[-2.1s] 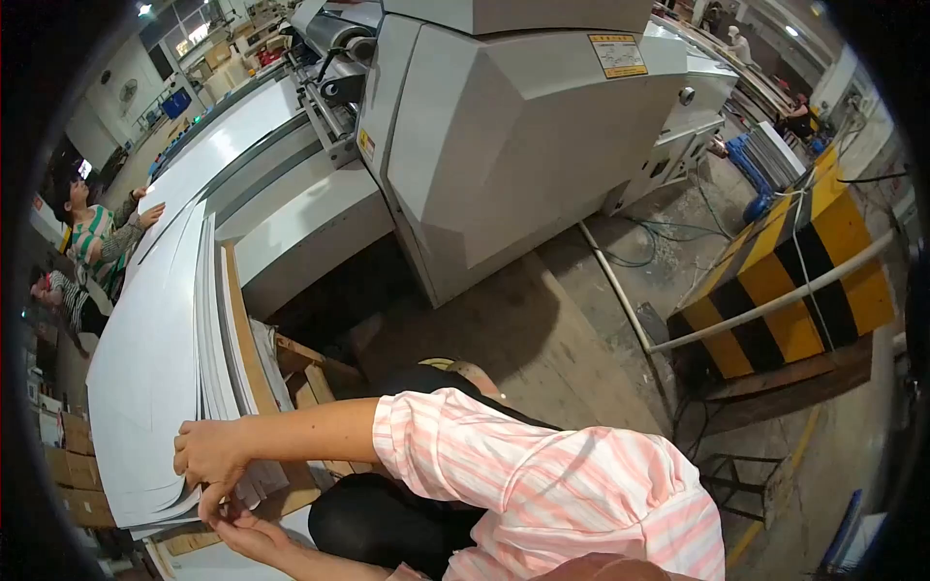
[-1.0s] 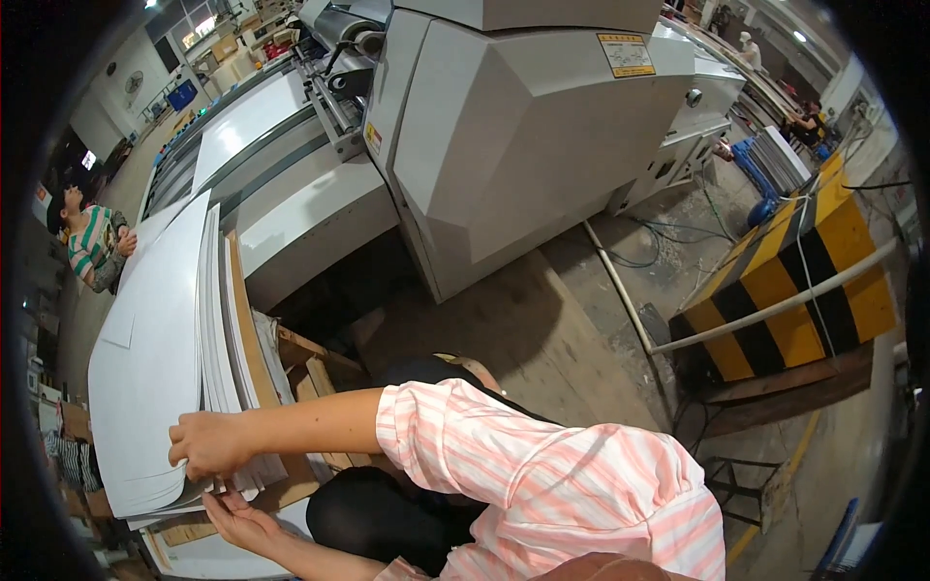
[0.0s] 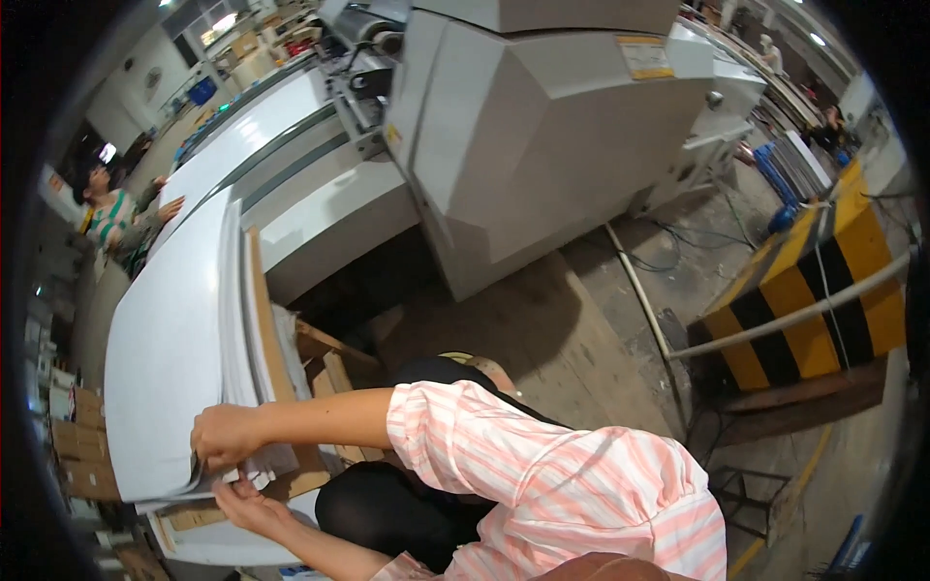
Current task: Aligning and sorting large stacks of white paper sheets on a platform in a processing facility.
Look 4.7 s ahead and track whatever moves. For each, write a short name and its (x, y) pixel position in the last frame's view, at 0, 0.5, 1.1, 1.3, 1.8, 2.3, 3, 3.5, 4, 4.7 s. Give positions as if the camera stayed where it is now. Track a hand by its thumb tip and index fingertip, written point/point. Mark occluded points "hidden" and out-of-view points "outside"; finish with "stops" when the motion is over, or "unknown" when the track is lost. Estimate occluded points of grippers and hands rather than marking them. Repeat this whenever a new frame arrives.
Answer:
stack of large white paper sheets: (170, 356) (157, 395) (152, 416) (150, 408) (150, 415) (150, 411) (148, 407) (151, 411) (144, 401) (150, 405)
left hand: (216, 480)/(216, 473) (233, 469)/(223, 466) (216, 459)/(220, 457) (223, 454)/(224, 451) (226, 462)/(219, 450) (217, 457)/(224, 449) (228, 453)/(244, 445) (243, 450)/(247, 448) (233, 475)/(222, 468) (220, 477)/(216, 473)
right hand: (218, 476)/(215, 463) (222, 444)/(215, 446) (229, 448)/(216, 442) (212, 441)/(212, 431) (220, 440)/(216, 438) (232, 430)/(213, 433) (218, 429)/(205, 429) (224, 436)/(217, 436) (194, 402)/(202, 409) (215, 428)/(193, 439)

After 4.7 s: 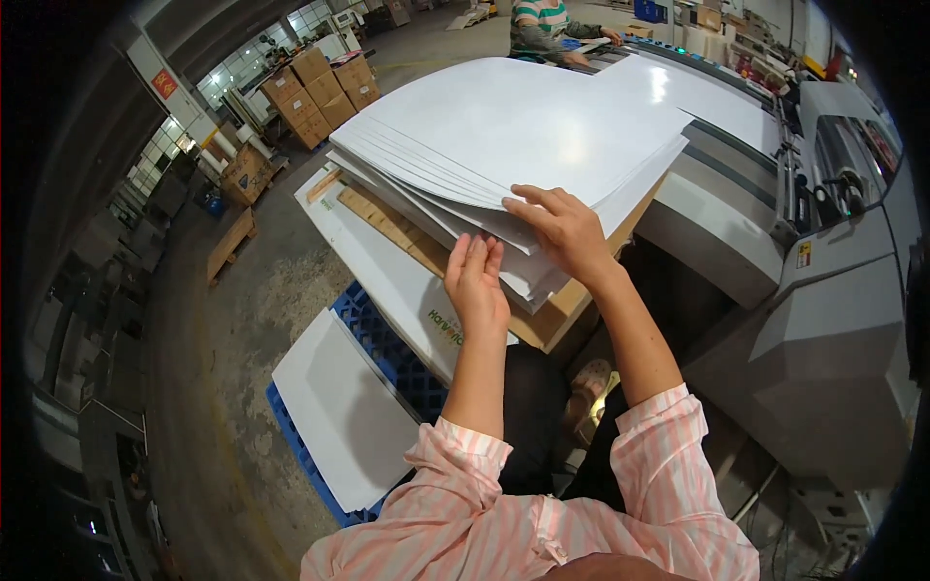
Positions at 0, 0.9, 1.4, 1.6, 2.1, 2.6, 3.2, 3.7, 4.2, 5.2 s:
stack of large white paper sheets: (509, 139) (506, 140) (511, 133) (517, 121) (510, 136) (507, 143) (515, 133) (543, 140) (540, 142) (530, 142)
left hand: (479, 243)/(468, 233) (488, 234)/(477, 232) (485, 229)/(474, 226) (495, 244)/(509, 249) (510, 250)/(518, 259) (513, 251)/(522, 257) (512, 248)/(517, 260) (494, 240)/(497, 246) (501, 227)/(510, 231) (506, 221)/(512, 224)
right hand: (538, 224)/(516, 203) (537, 243)/(530, 229) (520, 219)/(524, 210) (553, 175)/(540, 184) (537, 240)/(534, 231) (531, 235)/(532, 230) (538, 216)/(538, 210) (613, 261)/(625, 249) (675, 338)/(688, 336) (665, 357)/(673, 353)

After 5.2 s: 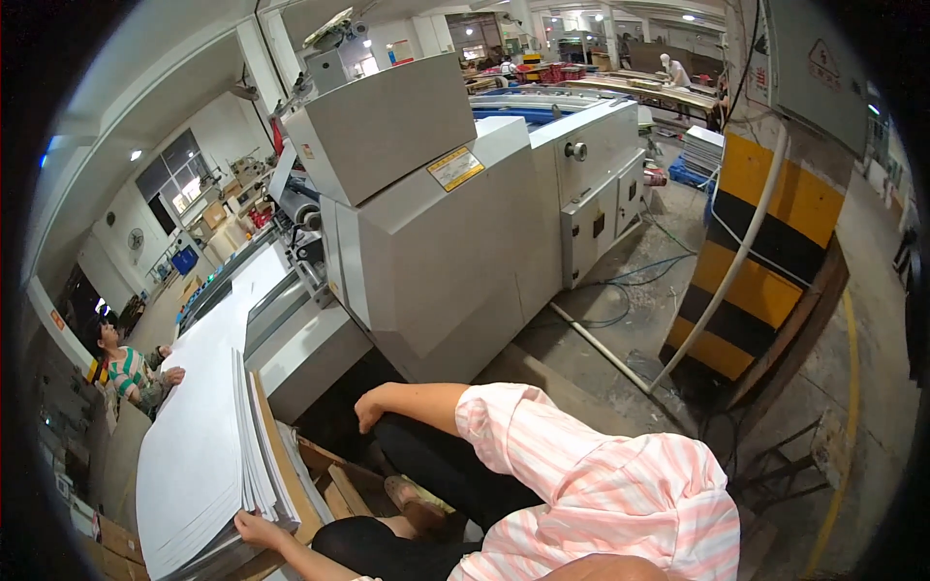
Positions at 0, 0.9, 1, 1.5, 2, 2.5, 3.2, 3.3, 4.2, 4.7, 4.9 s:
stack of large white paper sheets: (192, 465) (191, 472) (190, 468) (193, 461) (192, 466) (192, 467) (191, 467) (193, 467) (199, 523) (191, 514) (188, 499)
right hand: (364, 437)/(369, 428) (343, 475)/(348, 465) (342, 473)/(347, 463) (346, 468)/(350, 458) (344, 472)/(347, 462) (341, 475)/(344, 462) (343, 472)/(348, 462) (345, 471)/(350, 462) (353, 453)/(367, 441) (220, 472)/(218, 471) (234, 480)/(238, 477)

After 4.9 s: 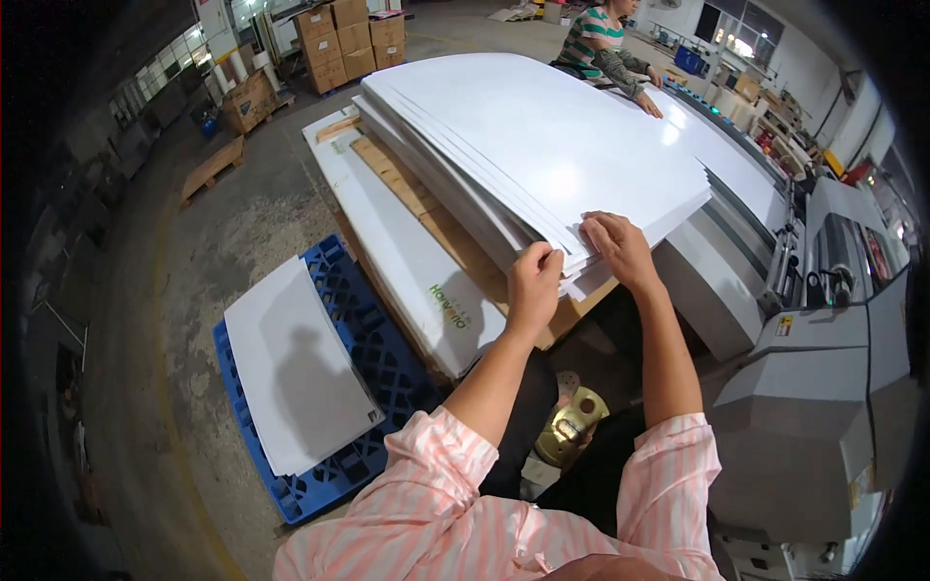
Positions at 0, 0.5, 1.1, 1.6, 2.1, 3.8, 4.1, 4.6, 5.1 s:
stack of large white paper sheets: (538, 148) (550, 144) (553, 127) (549, 144) (557, 145) (555, 125) (550, 142) (555, 141) (559, 144)
left hand: (558, 252)/(555, 260) (545, 242)/(554, 242) (553, 257)/(544, 234) (518, 239)/(538, 237) (545, 249)/(530, 231) (559, 259)/(556, 240) (537, 249)/(514, 230) (515, 238)/(534, 231) (543, 249)/(524, 229)
right hand: (591, 226)/(590, 226) (590, 236)/(586, 221) (602, 194)/(594, 181) (564, 239)/(568, 236) (574, 222)/(587, 227) (606, 198)/(589, 202) (576, 236)/(563, 220) (572, 249)/(564, 232) (564, 226)/(568, 230)

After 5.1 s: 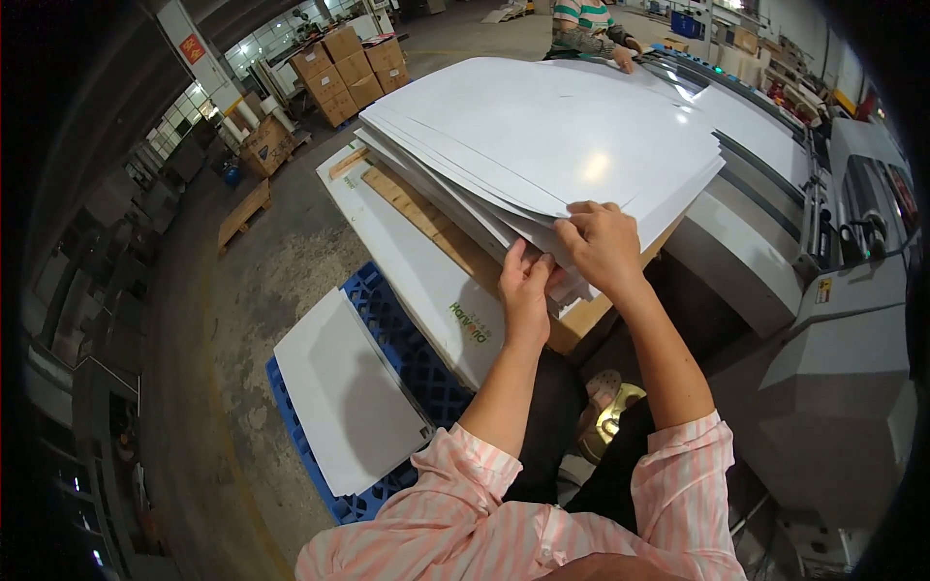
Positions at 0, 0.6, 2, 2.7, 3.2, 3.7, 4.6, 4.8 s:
stack of large white paper sheets: (541, 142) (549, 120) (528, 141) (541, 143) (544, 143) (519, 140) (509, 143) (508, 144)
left hand: (545, 254)/(527, 236) (552, 255)/(561, 267) (555, 261)/(558, 242) (543, 251)/(524, 238) (542, 250)/(525, 236) (546, 248)/(559, 263) (553, 251)/(561, 245) (546, 249)/(548, 234)
right hand: (560, 227)/(568, 229) (612, 175)/(596, 188) (582, 228)/(576, 214) (592, 251)/(576, 230) (577, 237)/(574, 221) (579, 236)/(570, 214) (579, 235)/(569, 223) (571, 230)/(566, 218)

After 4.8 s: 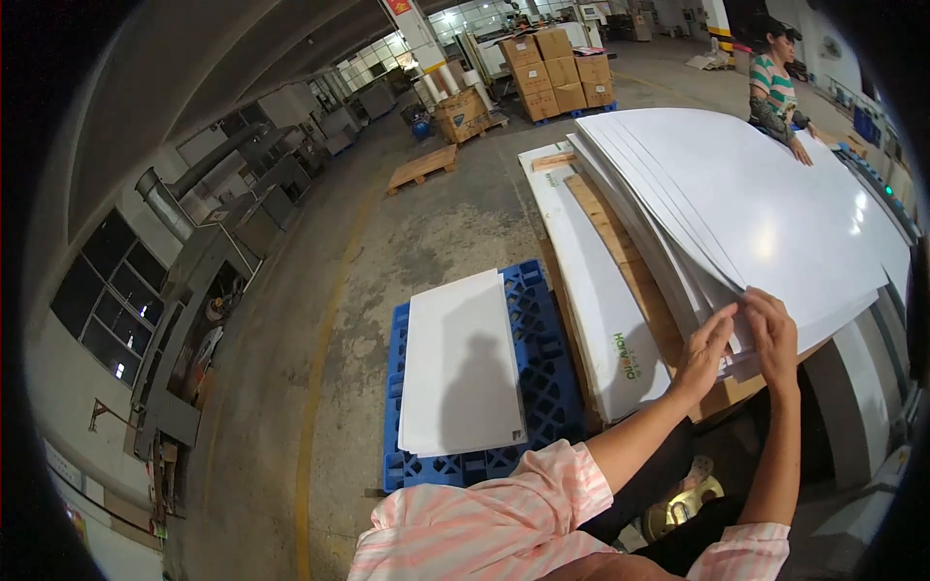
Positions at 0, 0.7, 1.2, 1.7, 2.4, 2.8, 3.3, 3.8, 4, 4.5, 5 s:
stack of large white paper sheets: (727, 211) (740, 219) (753, 226) (764, 212) (762, 230) (764, 233) (761, 229) (777, 218) (748, 217) (758, 201) (747, 220)
left hand: (727, 321)/(731, 309) (724, 329)/(722, 310) (726, 315)/(710, 304) (723, 326)/(705, 304) (722, 319)/(706, 303) (720, 323)/(708, 300) (723, 316)/(720, 311) (737, 340)/(734, 349) (733, 338)/(725, 348) (738, 339)/(737, 320) (717, 326)/(707, 305)
right hand: (752, 314)/(750, 300) (753, 331)/(748, 298) (743, 336)/(749, 315) (767, 296)/(765, 292) (756, 338)/(750, 318) (753, 329)/(753, 309) (753, 318)/(753, 300) (779, 297)/(776, 289) (753, 319)/(750, 307) (786, 286)/(771, 285) (755, 328)/(749, 302)

